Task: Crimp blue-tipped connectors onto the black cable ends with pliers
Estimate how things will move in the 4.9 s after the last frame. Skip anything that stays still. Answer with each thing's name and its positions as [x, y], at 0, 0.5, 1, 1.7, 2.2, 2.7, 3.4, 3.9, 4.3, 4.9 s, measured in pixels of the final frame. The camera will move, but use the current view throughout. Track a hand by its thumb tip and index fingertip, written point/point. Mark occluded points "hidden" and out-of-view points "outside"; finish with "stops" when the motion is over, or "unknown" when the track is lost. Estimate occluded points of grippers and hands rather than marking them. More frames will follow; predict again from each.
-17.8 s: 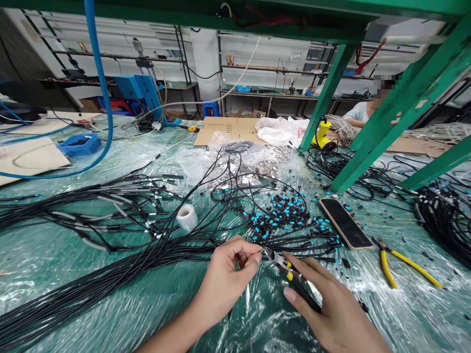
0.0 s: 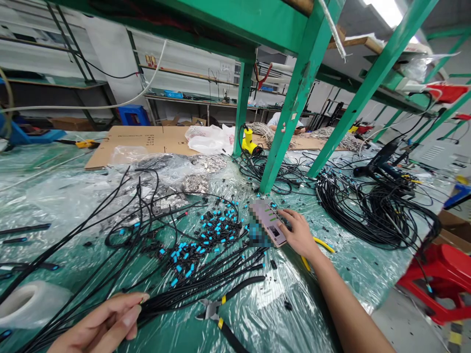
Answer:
smartphone: [269, 223] [270, 223] [270, 222] [265, 213] outside outside outside stops
thin black cable: hidden hidden [115, 316] [98, 334] [88, 350] outside outside [170, 301] [172, 311] outside
right hand: [278, 223]/[279, 212] [280, 220]/[279, 213] [274, 221]/[274, 211] [261, 224]/[274, 203] unknown

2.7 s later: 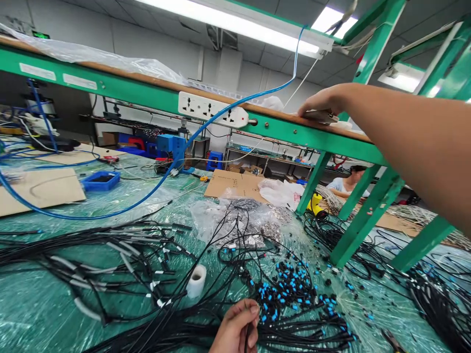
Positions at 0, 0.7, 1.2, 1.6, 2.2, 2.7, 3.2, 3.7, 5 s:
black-handled cutting pliers: outside outside outside outside outside outside outside [288, 322] [301, 304]
thin black cable: [247, 331] [260, 346] [279, 327] [274, 342] outside [265, 336] outside outside outside
left hand: [259, 304]/[255, 313] [269, 312]/[266, 299] [305, 329]/[292, 324] [298, 321]/[296, 337] [286, 307]/[287, 319] [272, 291]/[275, 291] [282, 304]/[282, 311] [270, 294]/[268, 302] [276, 299]/[276, 309]
right hand: [323, 72]/[310, 102] [289, 285]/[283, 268] [303, 316]/[304, 327] [310, 305]/[303, 314] [311, 314]/[313, 323] outside outside [295, 338]/[277, 322] [302, 312]/[292, 301]

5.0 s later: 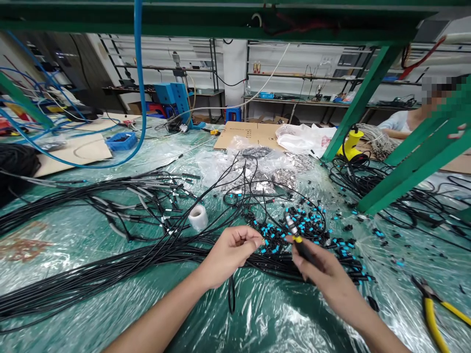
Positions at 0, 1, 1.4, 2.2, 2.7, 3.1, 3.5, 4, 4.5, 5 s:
black-handled cutting pliers: [300, 244] [367, 220] [377, 220] [404, 223] [445, 228] [449, 228] [347, 229] [325, 237] [286, 269] [302, 246]
thin black cable: [232, 284] [238, 189] [240, 166] hidden hidden hidden hidden hidden hidden hidden
thin black cable: hidden hidden hidden [277, 255] [300, 264] [296, 247] [305, 289] [298, 265] [235, 187] [276, 281]
right hand: [296, 252]/[289, 241] [352, 221]/[346, 211] [362, 219]/[357, 208] [381, 220]/[387, 208] [416, 222]/[424, 212] [418, 221]/[425, 212] [331, 233]/[323, 222] [315, 245]/[308, 230] [285, 283]/[272, 272] [297, 252]/[287, 241]

